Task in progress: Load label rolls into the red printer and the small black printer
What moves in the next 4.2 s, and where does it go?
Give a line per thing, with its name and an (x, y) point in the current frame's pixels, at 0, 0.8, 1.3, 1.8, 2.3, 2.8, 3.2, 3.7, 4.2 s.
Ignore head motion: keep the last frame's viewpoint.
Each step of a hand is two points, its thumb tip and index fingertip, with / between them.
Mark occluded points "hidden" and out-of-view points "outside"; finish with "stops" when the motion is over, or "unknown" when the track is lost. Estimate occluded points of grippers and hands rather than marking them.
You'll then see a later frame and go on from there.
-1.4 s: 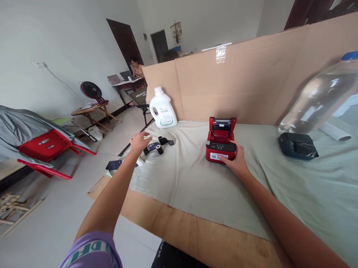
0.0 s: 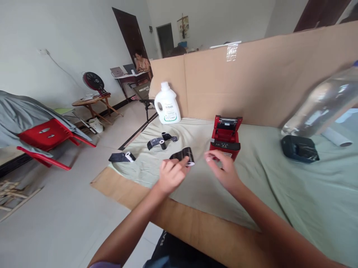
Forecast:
wide black label roll: (186, 156) (207, 158) (201, 163) (224, 142) (224, 138) (223, 144) hidden hidden hidden
left hand: (186, 167)/(188, 168) (212, 171)/(205, 153) (206, 167)/(204, 153) (223, 154)/(218, 142) (227, 147)/(226, 145) (224, 148)/(224, 148) (227, 149)/(225, 150) (228, 151)/(227, 152) (225, 150)/(224, 150)
right hand: (208, 158)/(206, 156) (211, 156)/(209, 156) (202, 167)/(202, 160) (230, 137)/(223, 133) (227, 138)/(221, 135) (240, 118)/(242, 115) (238, 136)/(237, 129) (240, 134)/(236, 131) (238, 139)/(236, 133)

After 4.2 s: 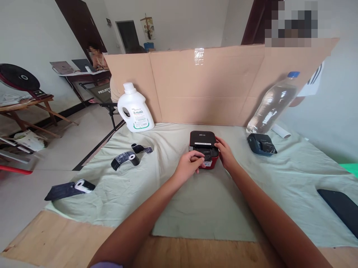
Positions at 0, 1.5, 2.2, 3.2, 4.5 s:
red label printer: (203, 149) (204, 150) (191, 142) (143, 133) (143, 133)
thin black label roll with curled tail: (140, 149) (140, 149) (140, 149) hidden (130, 174)
left hand: (206, 159)/(204, 158) (192, 151)/(194, 147) (181, 142)/(183, 135) unknown
right hand: (215, 143)/(212, 136) (215, 146)/(212, 137) (191, 153)/(201, 133) (189, 151)/(191, 142) (236, 179)/(233, 169)

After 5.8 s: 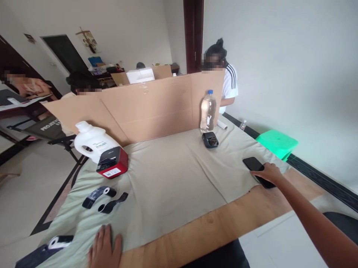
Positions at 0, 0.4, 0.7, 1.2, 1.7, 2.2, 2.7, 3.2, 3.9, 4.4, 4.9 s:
small black printer: (210, 140) (210, 140) (210, 140) (210, 140) (210, 140) (210, 140) (210, 139) (181, 143) (170, 166) stops
left hand: (118, 241)/(114, 224) (118, 238)/(109, 226) (118, 237)/(109, 227) (117, 237)/(108, 227) (116, 237)/(108, 228) (157, 198)/(157, 189) (207, 141)/(205, 139) (179, 148)/(177, 146) (167, 171)/(164, 166) (164, 173)/(162, 166) (165, 173)/(162, 164)
right hand: (252, 170)/(262, 167) (252, 173)/(263, 171) (252, 174)/(262, 169) (252, 174)/(257, 168) (253, 174)/(260, 169) (223, 149)/(222, 144) (217, 141)/(216, 139) (188, 149)/(187, 141) (174, 174)/(176, 165) stops

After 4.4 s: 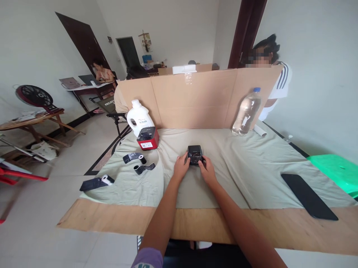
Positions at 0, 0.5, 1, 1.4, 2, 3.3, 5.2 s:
left hand: (189, 158)/(187, 152) (190, 159)/(187, 151) (190, 161)/(187, 152) (191, 165)/(187, 153) (195, 170)/(187, 152) (196, 170)/(189, 153) unknown
right hand: (200, 161)/(200, 156) (199, 161)/(200, 155) (199, 162)/(199, 156) (200, 162)/(200, 158) (200, 161)/(200, 156) (200, 143)/(197, 144) (150, 150)/(154, 148)

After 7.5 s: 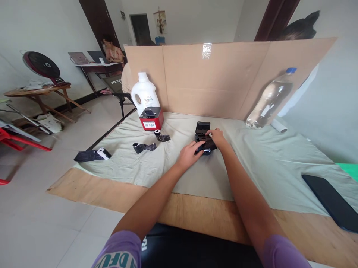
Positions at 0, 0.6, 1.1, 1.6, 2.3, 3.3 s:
small black printer: (204, 138) (204, 138) (203, 144) stops
left hand: (202, 151)/(204, 142) (198, 152)/(205, 149) (196, 157)/(203, 155) (199, 159)/(204, 158) (198, 149)/(197, 139) (199, 148)/(198, 141)

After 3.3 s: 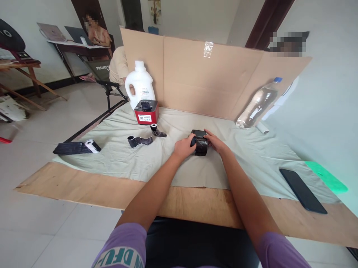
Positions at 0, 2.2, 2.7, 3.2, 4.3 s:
red label printer: (147, 112) (147, 112) (147, 112) (147, 112) (200, 126)
small black printer: (199, 142) (243, 137) (244, 133) stops
left hand: (196, 143)/(194, 137) (244, 142)/(245, 127) (207, 112)/(207, 108) (138, 110)/(139, 111) (196, 128)/(192, 121)
right hand: (204, 136)/(203, 130) (259, 127)/(251, 128) (242, 122)/(241, 118) (153, 115)/(160, 106) (200, 133)/(213, 117)

